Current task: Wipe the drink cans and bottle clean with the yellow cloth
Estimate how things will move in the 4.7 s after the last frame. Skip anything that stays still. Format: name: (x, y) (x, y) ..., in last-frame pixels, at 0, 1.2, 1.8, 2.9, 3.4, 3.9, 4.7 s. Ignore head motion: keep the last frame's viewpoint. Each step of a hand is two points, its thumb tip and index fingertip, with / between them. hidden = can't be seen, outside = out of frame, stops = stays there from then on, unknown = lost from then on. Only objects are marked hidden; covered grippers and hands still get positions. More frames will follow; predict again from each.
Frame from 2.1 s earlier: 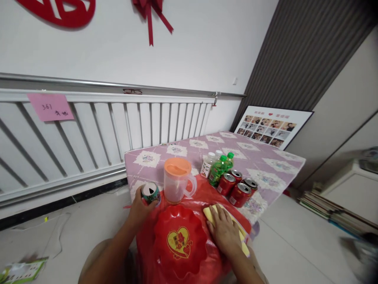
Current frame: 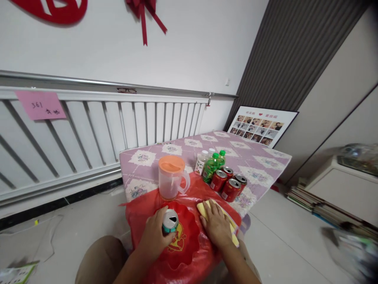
clear pitcher with orange lid: (171, 177) (168, 177) (181, 173) hidden (199, 214) (195, 213) (188, 211)
right hand: (203, 215)/(204, 202) (182, 173)/(182, 180) (204, 159)/(206, 171) unknown

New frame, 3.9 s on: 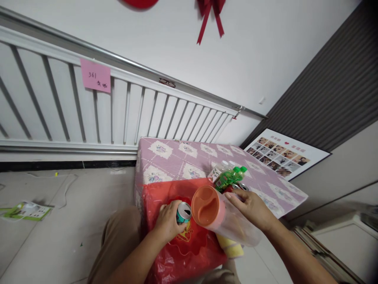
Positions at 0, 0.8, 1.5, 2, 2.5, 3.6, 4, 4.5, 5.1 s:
clear pitcher with orange lid: (224, 216) (219, 212) stops
right hand: (225, 193)/(230, 205) (218, 192)/(226, 202) (216, 194)/(223, 202) (216, 193)/(226, 204) stops

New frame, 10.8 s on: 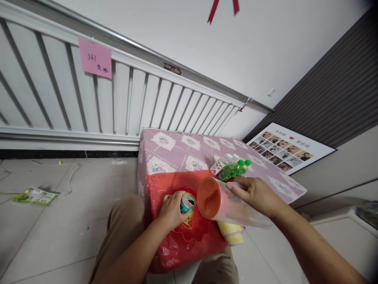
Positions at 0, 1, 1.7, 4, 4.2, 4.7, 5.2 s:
clear pitcher with orange lid: (230, 204) (229, 203) (226, 203) (228, 171) (220, 167) (212, 168) (212, 168)
yellow cloth: (230, 232) (230, 232) (230, 232) (230, 232) (230, 232) (230, 232) (218, 218)
right hand: (225, 184)/(231, 192) (224, 184)/(234, 194) (222, 183)/(233, 193) (260, 163)/(252, 176) (247, 165)/(238, 175) (231, 171)/(222, 179) (234, 202)/(233, 196)

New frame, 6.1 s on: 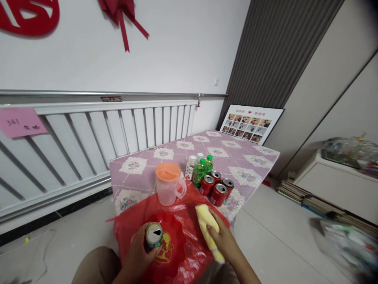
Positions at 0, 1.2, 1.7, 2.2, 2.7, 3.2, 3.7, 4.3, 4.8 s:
yellow cloth: (210, 231) (175, 269) (180, 271) (185, 272) (177, 247) (172, 252) (172, 260) (173, 266) (170, 248)
left hand: (154, 245)/(151, 225) outside/(169, 248) unknown
right hand: (209, 224)/(208, 209) (184, 278)/(176, 251) unknown

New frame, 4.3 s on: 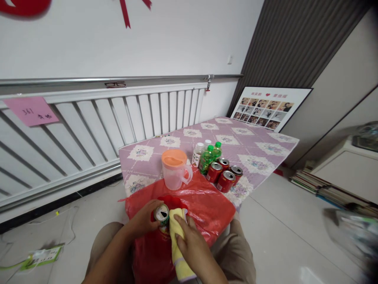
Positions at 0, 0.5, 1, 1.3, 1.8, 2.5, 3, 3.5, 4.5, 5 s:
yellow cloth: (180, 242) (178, 228) (181, 238) (179, 236) (177, 226) (180, 244) (180, 234) (178, 226) (180, 236) (179, 226)
right hand: (181, 236)/(175, 215) (178, 221)/(175, 204) (181, 232)/(176, 212) (179, 230)/(175, 211) (177, 220)/(173, 203) (182, 243)/(175, 220) (180, 229)/(175, 210) (178, 221)/(174, 203) (180, 229)/(176, 210) (177, 220)/(174, 202)

